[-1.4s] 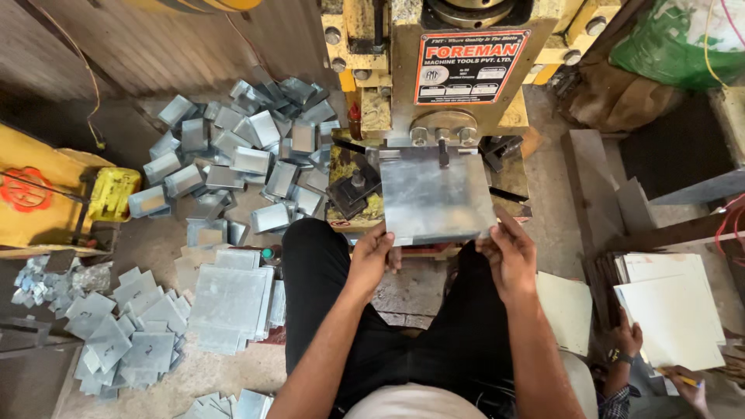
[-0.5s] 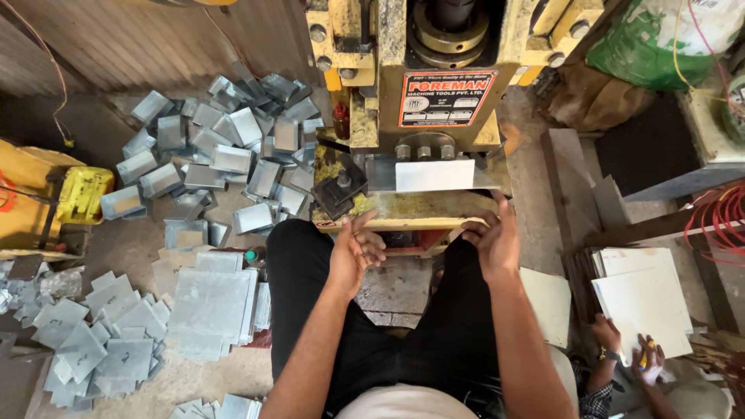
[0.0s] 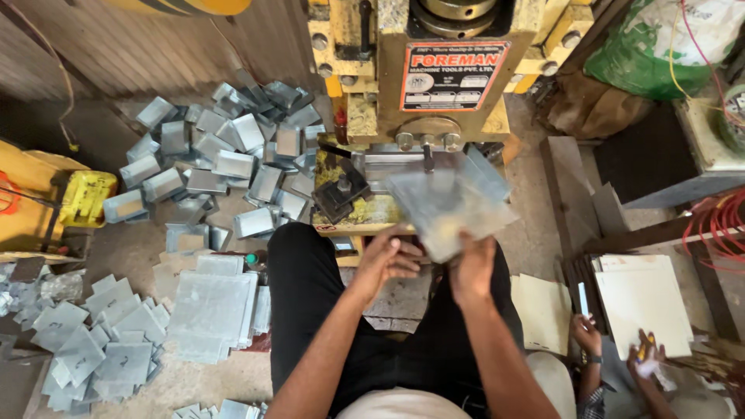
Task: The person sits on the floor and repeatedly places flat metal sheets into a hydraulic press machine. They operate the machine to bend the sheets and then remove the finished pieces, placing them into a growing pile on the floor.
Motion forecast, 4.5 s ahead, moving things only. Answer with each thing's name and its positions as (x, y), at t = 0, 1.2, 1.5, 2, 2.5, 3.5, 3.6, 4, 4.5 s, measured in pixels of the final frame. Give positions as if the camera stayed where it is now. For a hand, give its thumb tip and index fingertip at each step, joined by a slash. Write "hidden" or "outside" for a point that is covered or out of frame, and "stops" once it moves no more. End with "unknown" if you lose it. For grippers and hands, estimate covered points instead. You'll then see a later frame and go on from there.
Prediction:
notched galvanized metal sheet: (452, 207) (420, 197) (423, 187) (421, 238) (416, 179) (426, 176) (424, 182) (411, 225) (201, 108)
left hand: (396, 238)/(405, 225) (402, 259)/(405, 252) (427, 210)/(420, 238) (358, 219)/(386, 226) (388, 213)/(376, 186) (386, 209)/(373, 186) (374, 215)/(370, 201) (365, 251)/(366, 255) (213, 221)/(192, 210)
right hand: (463, 232)/(468, 218) (422, 233)/(419, 233) (451, 230)/(436, 230) (497, 216)/(457, 205) (443, 212)/(466, 183) (455, 206)/(462, 184) (470, 214)/(464, 198) (449, 237)/(459, 219) (387, 273)/(374, 262)

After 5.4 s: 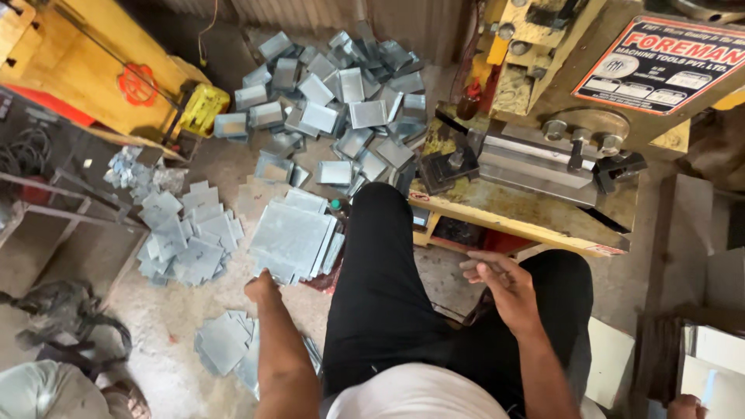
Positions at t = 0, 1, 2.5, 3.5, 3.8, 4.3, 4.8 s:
notched galvanized metal sheet: (289, 237) (255, 179) (529, 211) (535, 198) (548, 211) (529, 216) (529, 203)
left hand: (264, 266)/(262, 273) (230, 220)/(210, 218) (463, 226)/(467, 219) (458, 206)/(486, 204) (497, 261)/(519, 232) (481, 237)/(479, 222) (467, 223)/(477, 211)
right hand: (480, 268)/(471, 256) (472, 283)/(463, 274) (575, 250)/(582, 229) (603, 214)/(593, 207) (525, 323)/(513, 293) (566, 266)/(579, 243) (568, 248)/(581, 229)

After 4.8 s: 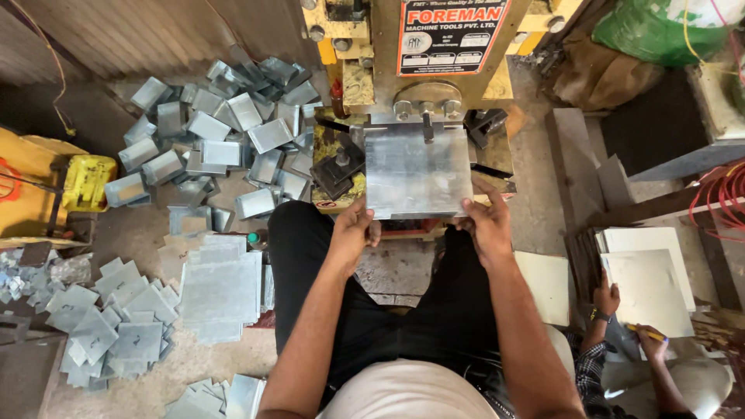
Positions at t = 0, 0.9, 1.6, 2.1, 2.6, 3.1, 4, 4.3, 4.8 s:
notched galvanized metal sheet: (418, 171) (433, 161) (422, 162) (427, 150) (429, 219) (417, 150) (423, 150) (424, 139) (444, 199)
left hand: (371, 208)/(378, 193) (371, 191)/(395, 181) (382, 197)/(381, 183) (426, 188)/(426, 200) (378, 203)/(397, 207) (386, 187)/(368, 162) (389, 181)/(363, 153) (389, 200)/(369, 164) (386, 219)/(386, 208)
right hand: (463, 200)/(470, 179) (487, 161)/(476, 157) (428, 200)/(428, 198) (450, 201)/(453, 195) (484, 192)/(465, 179) (437, 186)/(466, 155) (434, 178)/(466, 141) (451, 175)/(470, 151) (482, 184)/(499, 173)

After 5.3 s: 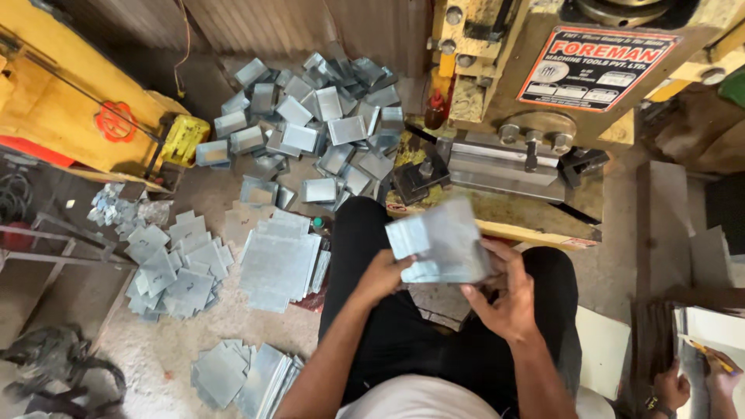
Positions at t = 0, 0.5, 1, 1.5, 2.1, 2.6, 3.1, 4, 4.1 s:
notched galvanized metal sheet: (438, 244) (291, 88) (285, 153) stops
notched galvanized metal sheet: (277, 261) (277, 261) (277, 256) (265, 255) (424, 213) (496, 210) (500, 241) (499, 209) (503, 205)
left hand: (414, 259)/(415, 266) (268, 175)/(279, 164) (270, 278)/(231, 281) (236, 277)/(236, 275) (422, 272)/(423, 271) (460, 248)/(450, 220) (467, 280)/(460, 248) (452, 227)/(455, 223) (444, 225)/(451, 224)
right hand: (470, 284)/(489, 245) (434, 276)/(425, 258) (439, 270)/(431, 258) (429, 269)/(421, 258) (514, 269)/(463, 248) (526, 257)/(526, 244) (522, 295)/(529, 281) (539, 250)/(555, 229) (544, 244)/(558, 223)

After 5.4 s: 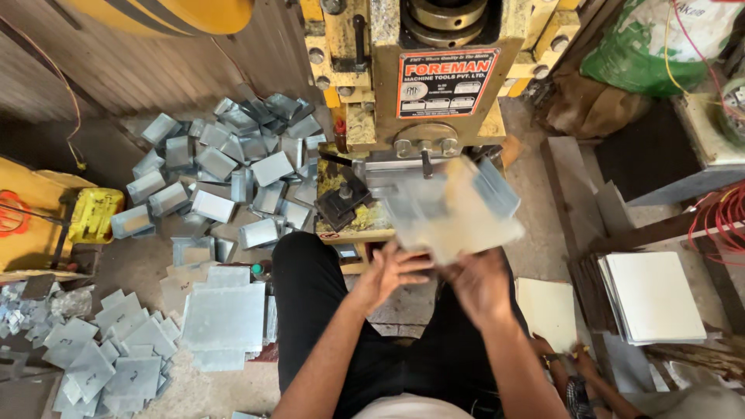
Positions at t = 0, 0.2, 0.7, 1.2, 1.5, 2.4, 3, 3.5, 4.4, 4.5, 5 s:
notched galvanized metal sheet: (448, 212) (422, 213) (413, 205) (417, 200) (418, 204) (419, 200) (414, 198) (420, 189) (411, 193) (415, 186) (419, 188)
left hand: (376, 248)/(410, 226) (398, 260)/(393, 222) (364, 236)/(373, 244) (368, 233)/(378, 226) (358, 230)/(373, 236) (378, 232)/(380, 226) (381, 246)/(380, 240) (423, 201)/(434, 219) (383, 231)/(364, 206) (380, 223)/(364, 196) (384, 218)/(369, 195)
right hand: (464, 255)/(469, 227) (457, 378)/(431, 370) (460, 247)/(468, 222) (476, 228)/(469, 213) (492, 221)/(468, 217) (429, 240)/(427, 230) (425, 235)/(419, 234) (446, 236)/(438, 226) (431, 229)/(456, 201) (433, 221)/(457, 193) (439, 215)/(460, 192)

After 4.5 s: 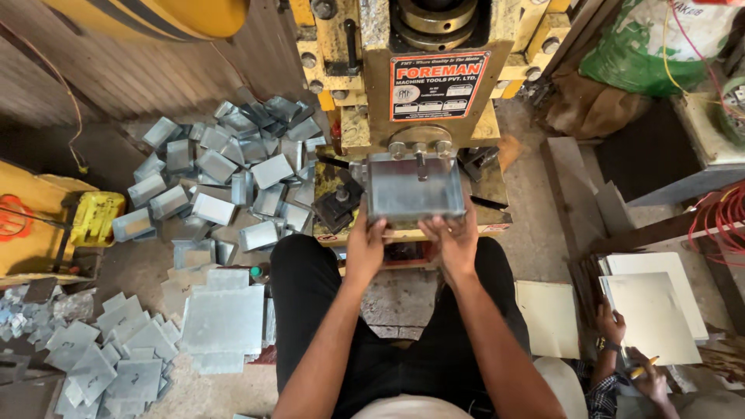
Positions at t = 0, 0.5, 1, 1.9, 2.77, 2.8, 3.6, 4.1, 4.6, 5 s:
notched galvanized metal sheet: (416, 187) (420, 190) (417, 186) (192, 164) (195, 222) stops
notched galvanized metal sheet: (222, 320) (222, 320) (222, 320) (222, 320) (230, 315) (229, 317) (164, 261) (375, 233) (421, 215) (421, 204)
left hand: (382, 225)/(366, 198) (386, 220)/(372, 197) (388, 233)/(365, 197) (223, 232)/(246, 211) (254, 365)/(201, 360) (253, 367)/(200, 362) (181, 313)/(170, 311) (358, 290)/(363, 278) (376, 255)/(383, 253) (373, 236)/(381, 226)
right hand: (435, 222)/(459, 195) (441, 217)/(462, 193) (453, 214)/(461, 193) (361, 289)/(347, 272) (367, 281)/(357, 272) (368, 281)/(357, 272) (367, 285)/(356, 279) (421, 269)/(418, 246) (470, 245)/(470, 225) (475, 228)/(472, 210)

